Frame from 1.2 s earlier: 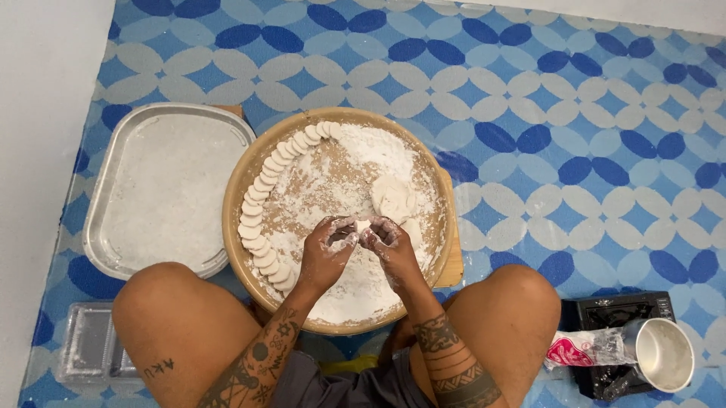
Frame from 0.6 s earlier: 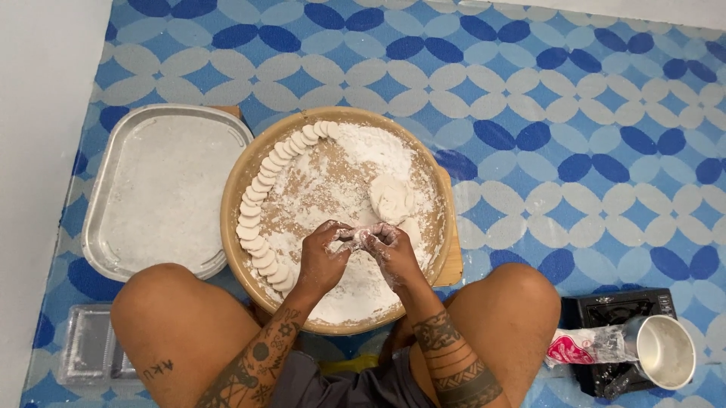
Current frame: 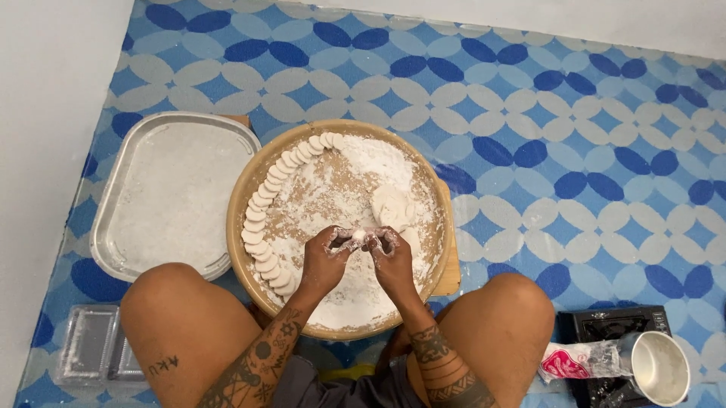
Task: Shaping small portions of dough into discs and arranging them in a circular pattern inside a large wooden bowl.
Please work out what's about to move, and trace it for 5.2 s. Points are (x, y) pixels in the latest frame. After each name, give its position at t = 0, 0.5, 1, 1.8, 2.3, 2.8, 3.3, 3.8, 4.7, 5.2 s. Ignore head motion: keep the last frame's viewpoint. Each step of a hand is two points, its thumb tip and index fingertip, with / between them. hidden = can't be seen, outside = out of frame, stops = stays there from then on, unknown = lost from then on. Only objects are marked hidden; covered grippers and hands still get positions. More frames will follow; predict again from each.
left hand: (356, 245)/(352, 237) (354, 244)/(351, 237) (352, 247)/(353, 232) (355, 244)/(352, 237) (359, 246)/(355, 235) (355, 248)/(354, 240) (365, 244)/(361, 233) (351, 235)/(346, 230) stops
right hand: (367, 237)/(367, 237) (367, 235)/(361, 237) (364, 236)/(357, 233) (367, 236)/(365, 240) (370, 233)/(368, 233) (360, 238)/(359, 240) (367, 236)/(363, 234) (361, 236)/(358, 234) (359, 238)/(364, 223) (362, 232)/(367, 217)

